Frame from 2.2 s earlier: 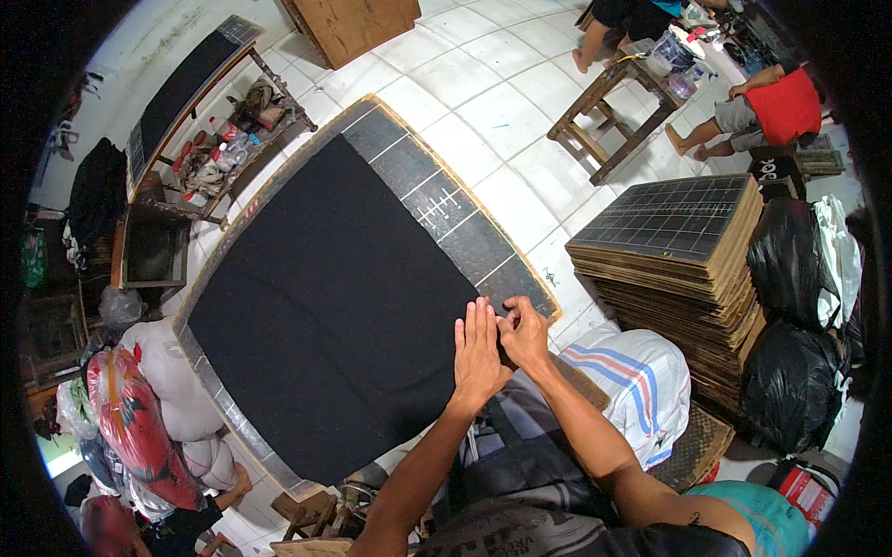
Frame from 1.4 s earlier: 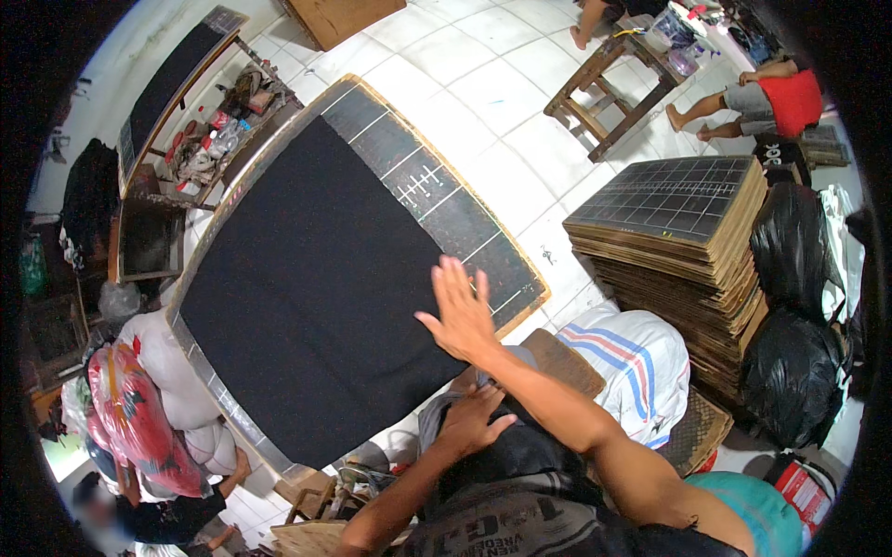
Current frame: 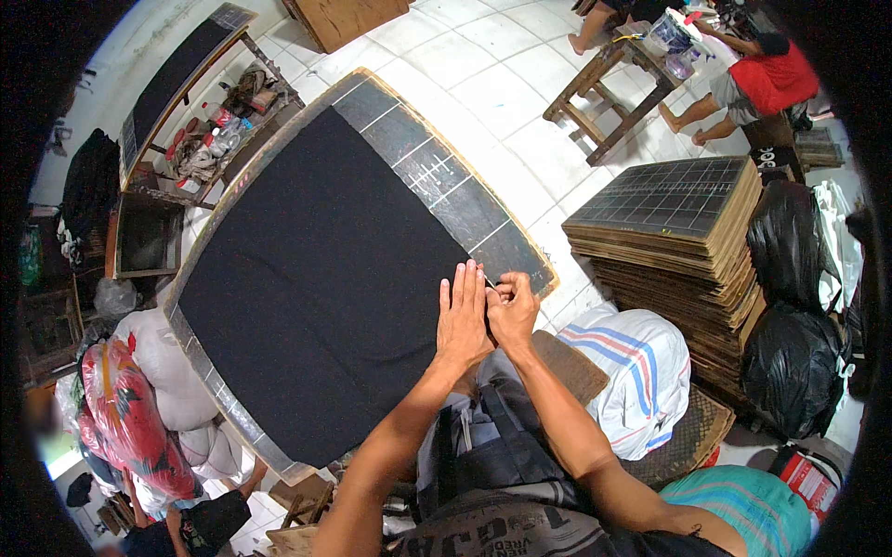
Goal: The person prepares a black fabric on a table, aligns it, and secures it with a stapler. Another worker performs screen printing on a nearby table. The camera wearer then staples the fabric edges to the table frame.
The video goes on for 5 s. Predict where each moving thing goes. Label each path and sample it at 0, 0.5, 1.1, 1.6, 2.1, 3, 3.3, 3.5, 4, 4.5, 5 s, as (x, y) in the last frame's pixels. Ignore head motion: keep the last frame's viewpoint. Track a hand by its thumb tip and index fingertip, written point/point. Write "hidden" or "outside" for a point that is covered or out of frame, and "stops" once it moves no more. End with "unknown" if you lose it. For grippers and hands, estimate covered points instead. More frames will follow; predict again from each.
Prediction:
black fabric: (321, 285) (324, 289) (324, 296) (314, 307) (306, 312) (298, 311) (294, 312) (294, 312) (293, 313) (294, 311) (287, 315)
left hand: (497, 319)/(476, 271) (505, 331)/(487, 281) (458, 389)/(476, 394) (401, 413)/(424, 411) (398, 422)/(420, 421) (352, 356)/(330, 359) (357, 362)/(338, 367) (359, 361)/(340, 364) (316, 327)/(318, 335) (316, 328)/(316, 337) (304, 320)/(309, 326)
right hand: (490, 289)/(503, 279) (504, 290)/(512, 275) (482, 403)/(440, 391) (375, 316)/(346, 287) (348, 307)/(318, 276) unknown

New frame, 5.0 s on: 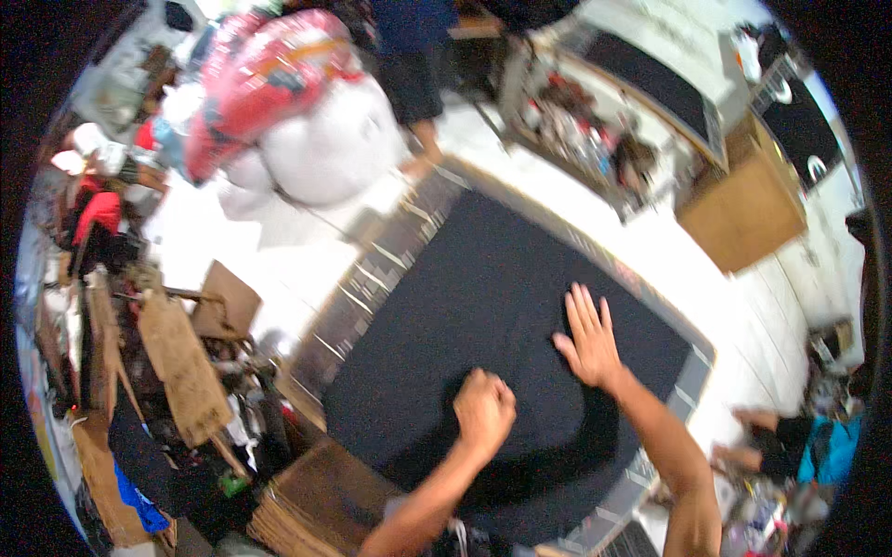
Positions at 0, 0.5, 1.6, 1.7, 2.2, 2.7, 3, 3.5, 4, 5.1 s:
black fabric: (502, 362) (502, 339) (514, 368) (512, 368) (524, 369) (502, 355) (480, 310) (491, 328) (494, 334) (505, 356)
left hand: (503, 386)/(498, 393) (511, 384)/(501, 368) (506, 381)/(498, 371) (515, 365)/(506, 360) (518, 360)/(513, 349) (519, 374)/(510, 350) (511, 356)/(499, 330) (512, 359)/(502, 348) (509, 357)/(500, 344) (505, 364)/(495, 350)
right hand: (558, 341)/(574, 297) (560, 333)/(571, 298) (555, 343)/(563, 309) (554, 335)/(567, 301) (599, 385)/(600, 344) (583, 364)/(591, 319) (562, 340)/(573, 293) (534, 339)/(537, 295) (547, 321)/(552, 280) (553, 339)/(561, 300)

